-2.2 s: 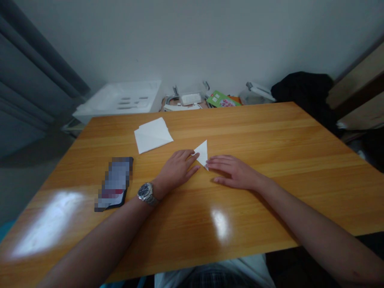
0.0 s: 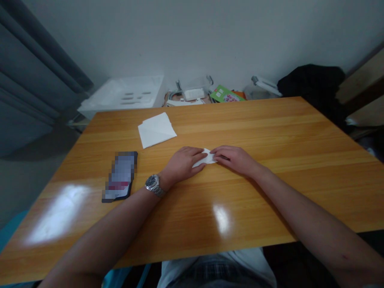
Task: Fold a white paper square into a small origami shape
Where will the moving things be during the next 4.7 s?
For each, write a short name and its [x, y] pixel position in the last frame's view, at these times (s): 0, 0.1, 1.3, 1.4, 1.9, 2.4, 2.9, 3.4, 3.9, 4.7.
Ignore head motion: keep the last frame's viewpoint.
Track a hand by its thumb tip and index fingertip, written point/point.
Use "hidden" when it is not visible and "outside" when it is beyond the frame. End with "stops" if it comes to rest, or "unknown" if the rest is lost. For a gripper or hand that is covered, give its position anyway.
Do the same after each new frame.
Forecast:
small folded white origami paper: [206, 158] [206, 157] [212, 150] [211, 149] [210, 150] [211, 150] [211, 150] [210, 150] [205, 161] [203, 163]
left hand: [205, 165]/[207, 156] [205, 165]/[207, 156] [203, 157]/[202, 156] [203, 158]/[203, 155] [203, 157]/[204, 155] [204, 157]/[204, 155] [207, 159]/[205, 153] [205, 157]/[203, 158] stops

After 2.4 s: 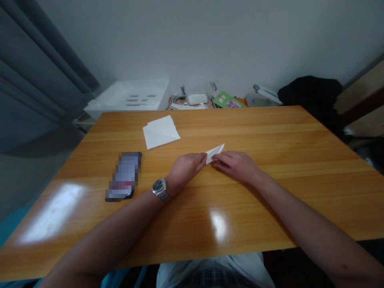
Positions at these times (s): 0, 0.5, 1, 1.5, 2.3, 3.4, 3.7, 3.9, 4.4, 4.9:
small folded white origami paper: [213, 154] [213, 153] [212, 153] [207, 164] [205, 166] [211, 160] [212, 162] [211, 165] [208, 166] [208, 160]
left hand: [206, 160]/[206, 158] [209, 162]/[208, 156] [207, 160]/[205, 161] [207, 159]/[203, 160] [205, 161]/[204, 163] [210, 158]/[213, 151] [206, 151]/[214, 154] [208, 149]/[213, 156] [209, 156]/[208, 156] [209, 155]/[206, 145]
right hand: [215, 165]/[214, 160] [216, 163]/[211, 161] [213, 166]/[210, 162] [216, 166]/[212, 164] [214, 167]/[213, 167] [222, 161]/[215, 161] [223, 161]/[216, 161] [221, 163]/[216, 163] [220, 165]/[215, 166] [227, 155]/[223, 154]

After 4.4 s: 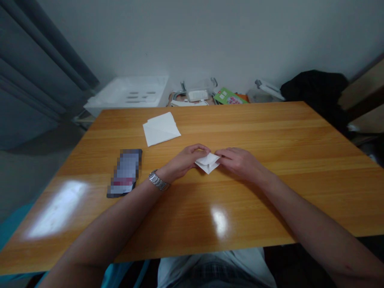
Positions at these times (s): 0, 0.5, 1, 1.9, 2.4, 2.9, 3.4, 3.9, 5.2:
small folded white origami paper: [208, 162] [209, 157] [213, 162] [214, 164] [215, 164] [216, 166] [216, 167] [216, 170] [214, 165]
left hand: [209, 153]/[209, 152] [210, 152]/[206, 142] [214, 154]/[211, 151] [211, 152]/[208, 153] [211, 153]/[207, 156] [214, 158]/[212, 158] [214, 156]/[211, 159] [214, 157]/[212, 160] [209, 150]/[209, 155]
right hand: [221, 162]/[216, 163] [228, 151]/[223, 150] [218, 157]/[217, 157] [220, 155]/[215, 155] [218, 157]/[217, 157] [218, 159]/[214, 159] [218, 158]/[215, 158] [217, 159]/[214, 162] [219, 157]/[217, 159]

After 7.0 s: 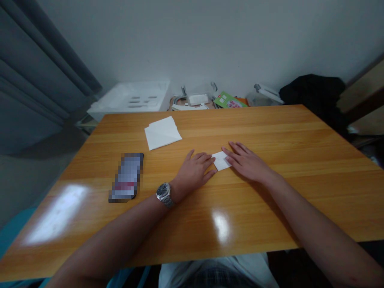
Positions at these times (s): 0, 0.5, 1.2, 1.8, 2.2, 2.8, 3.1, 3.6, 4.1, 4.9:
small folded white origami paper: [221, 161] [216, 153] [212, 151] [210, 151] [209, 152] [212, 153] [212, 155] [213, 154] [214, 154] [209, 151]
left hand: [216, 171]/[216, 161] [216, 171]/[214, 158] [216, 172]/[215, 163] [215, 173]/[214, 163] [214, 173]/[214, 163] [215, 175]/[215, 163] [215, 175]/[215, 162] [213, 170]/[212, 160] [213, 170]/[213, 158] [208, 164]/[205, 152]
right hand: [227, 159]/[222, 149] [223, 166]/[215, 154] [222, 167]/[214, 155] [223, 170]/[215, 158] [225, 161]/[219, 151] [225, 159]/[218, 149] [219, 166]/[213, 154] [220, 165]/[213, 155] [219, 166]/[212, 156] [225, 158]/[220, 152]

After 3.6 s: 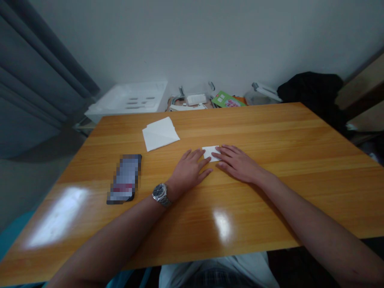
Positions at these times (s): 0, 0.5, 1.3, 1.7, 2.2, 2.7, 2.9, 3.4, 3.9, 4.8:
small folded white origami paper: [212, 154] [212, 154] [207, 151] [209, 154] [209, 155] [206, 158] [206, 160] [208, 161] [211, 163] [212, 164]
left hand: [212, 170]/[211, 159] [212, 170]/[211, 158] [207, 164]/[204, 153] [207, 165]/[206, 154] [207, 165]/[206, 155] [210, 168]/[207, 155] [210, 171]/[208, 158] [208, 166]/[210, 159] [212, 172]/[213, 161] [216, 173]/[215, 165]
right hand: [219, 165]/[212, 154] [218, 165]/[210, 155] [223, 158]/[218, 152] [220, 164]/[213, 156] [218, 167]/[212, 160] [217, 173]/[208, 166] [220, 166]/[211, 161] [220, 166]/[212, 163] [220, 163]/[216, 164] [219, 160]/[218, 162]

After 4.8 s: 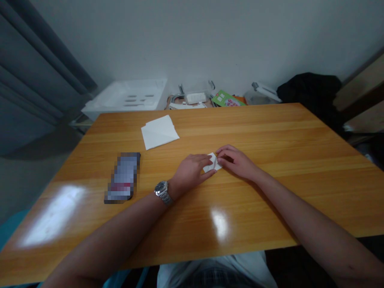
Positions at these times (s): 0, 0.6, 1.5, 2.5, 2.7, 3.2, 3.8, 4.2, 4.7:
left hand: [215, 172]/[215, 164] [214, 175]/[217, 169] [214, 177]/[218, 171] [212, 176]/[217, 169] [212, 175]/[218, 168] [212, 176]/[218, 170] [212, 177]/[219, 170] [212, 178]/[219, 171] [212, 184]/[219, 176]

